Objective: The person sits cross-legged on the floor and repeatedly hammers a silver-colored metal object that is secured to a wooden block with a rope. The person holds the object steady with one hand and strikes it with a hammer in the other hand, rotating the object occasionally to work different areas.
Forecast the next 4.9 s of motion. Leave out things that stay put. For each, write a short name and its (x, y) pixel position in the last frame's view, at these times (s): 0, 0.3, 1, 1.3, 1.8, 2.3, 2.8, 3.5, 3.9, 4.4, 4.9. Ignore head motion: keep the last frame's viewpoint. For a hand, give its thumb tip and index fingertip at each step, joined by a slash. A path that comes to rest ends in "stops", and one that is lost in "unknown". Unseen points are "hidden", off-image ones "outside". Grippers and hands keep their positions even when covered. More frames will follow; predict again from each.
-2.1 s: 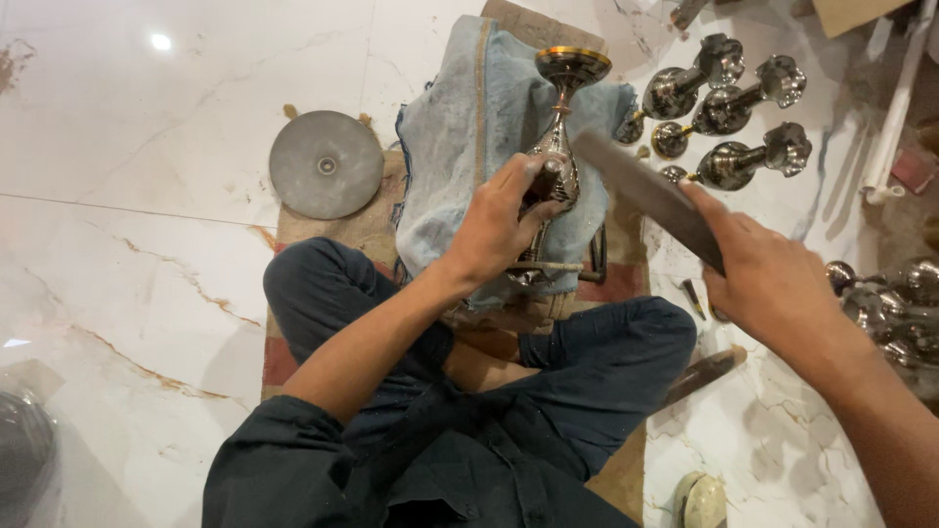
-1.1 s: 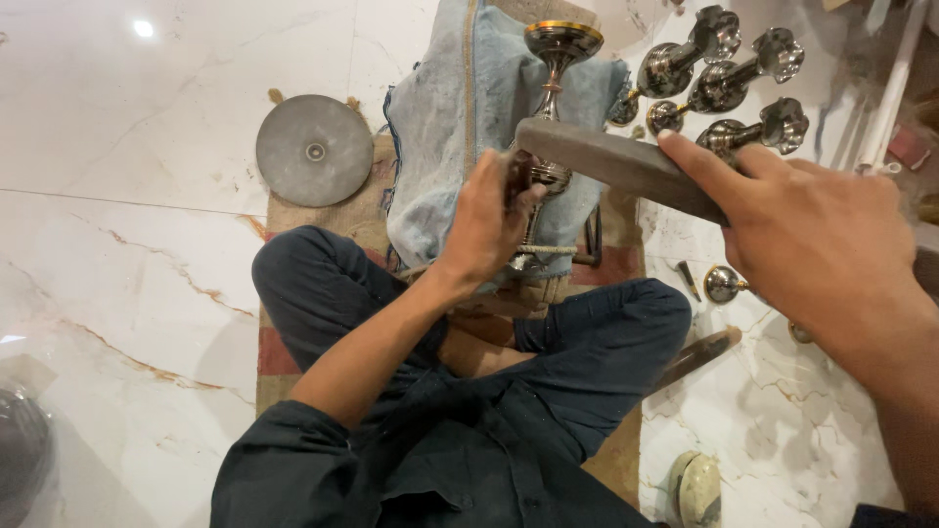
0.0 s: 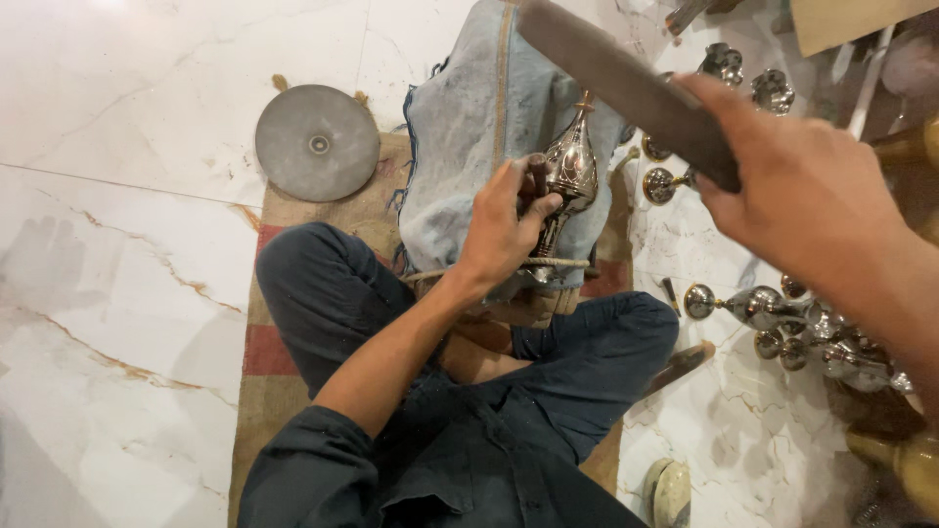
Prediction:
long dark wooden hammering stick: (675, 125) (722, 182) (711, 214) (676, 262) (665, 319) (648, 314) (738, 292) (665, 258) (677, 266) (720, 253) (621, 267)
small dark metal chisel: (534, 176) (540, 165) (353, 119) (321, 183) (172, 147) (616, 164) (617, 183) (593, 178) (612, 176) (594, 183) (602, 174)
round grey disc: (317, 144) (317, 144) (300, 134) (304, 129) (62, 79) (62, 79) hidden hidden hidden hidden hidden
left hand: (558, 199)/(543, 170) (561, 194)/(554, 142) (348, 120)/(366, 100) (324, 173)/(363, 162) (197, 135)/(173, 107) (604, 191)/(622, 153) (589, 200)/(625, 171) (581, 193)/(611, 170) (584, 197)/(626, 165) (574, 204)/(593, 175) (583, 191)/(615, 155)
right hand: (731, 187)/(686, 112) (755, 203)/(717, 133) (692, 261)/(736, 187) (650, 302)/(693, 259) (626, 331)/(660, 309) (605, 331)/(666, 297) (665, 290)/(719, 269) (647, 284)/(701, 241) (637, 278)/(683, 250) (679, 280)/(723, 230) (622, 304)/(642, 242)

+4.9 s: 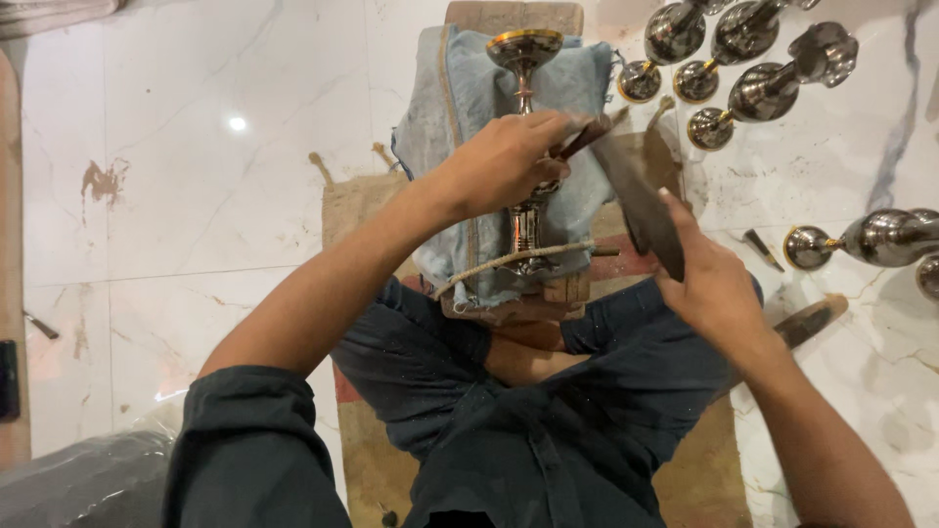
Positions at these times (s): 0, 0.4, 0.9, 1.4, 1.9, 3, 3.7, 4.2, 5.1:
long dark wooden hammering stick: (654, 232) (769, 178) (719, 203) (827, 210) (708, 189) (779, 148) (713, 206) (665, 162) (644, 368)
small dark metal chisel: (580, 142) (580, 152) (557, 159) (576, 148) (547, 163) (531, 155) (536, 144) (510, 159) (335, 217)
left hand: (566, 166)/(587, 118) (562, 179)/(595, 134) (559, 176)/(568, 142) (561, 175)/(589, 121) (552, 180)/(559, 138) (539, 179)/(545, 130) (542, 172)/(555, 128) (534, 177)/(528, 147) (352, 186)/(325, 174)
right hand: (670, 271)/(670, 197) (714, 219)/(784, 140) (739, 231)/(759, 165) (734, 209)/(801, 167) (736, 226)/(755, 134) (730, 211)/(779, 98) (745, 255)/(733, 163) (689, 200)/(672, 87) (644, 410)/(670, 357)

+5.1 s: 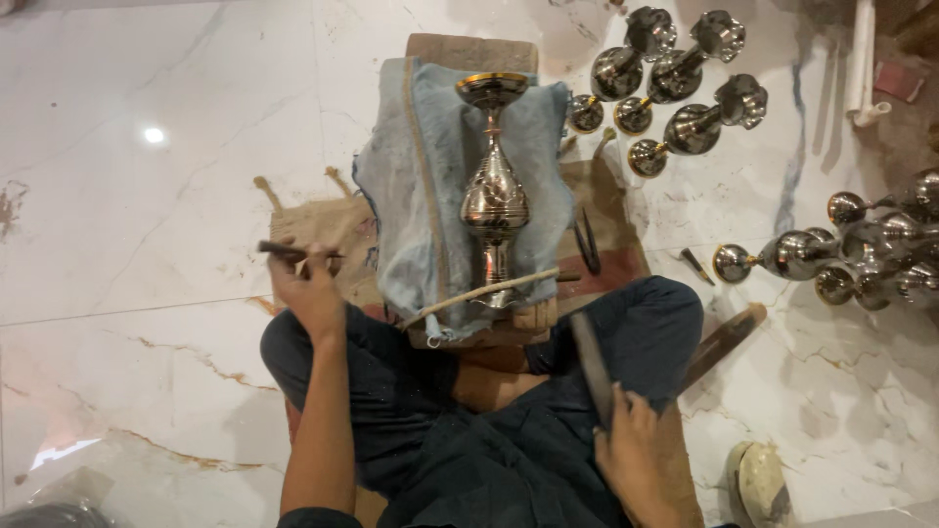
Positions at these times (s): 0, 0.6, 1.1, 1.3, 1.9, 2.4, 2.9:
long dark wooden hammering stick: (599, 384) hidden hidden hidden (611, 382) (739, 218) (731, 180)
small dark metal chisel: (293, 252) (306, 258) (311, 246) (318, 245) (486, 148) (539, 153) (534, 160)
engraved silver vase with gold rim: (494, 195) (498, 196) (495, 174) stops
beige rope: (481, 290) (483, 284) (477, 272) stops
left hand: (312, 220)/(283, 208) (325, 218)/(287, 203) (329, 207)/(295, 192) (337, 209)/(306, 190) (503, 184)/(499, 134) (532, 185)/(558, 135) (528, 186)/(549, 141)
right hand: (601, 424)/(621, 373) (496, 306)/(473, 282) (504, 268)/(498, 253) (504, 281)/(501, 262) (602, 398)/(621, 355) (663, 253)/(749, 205) (664, 223)/(725, 159)

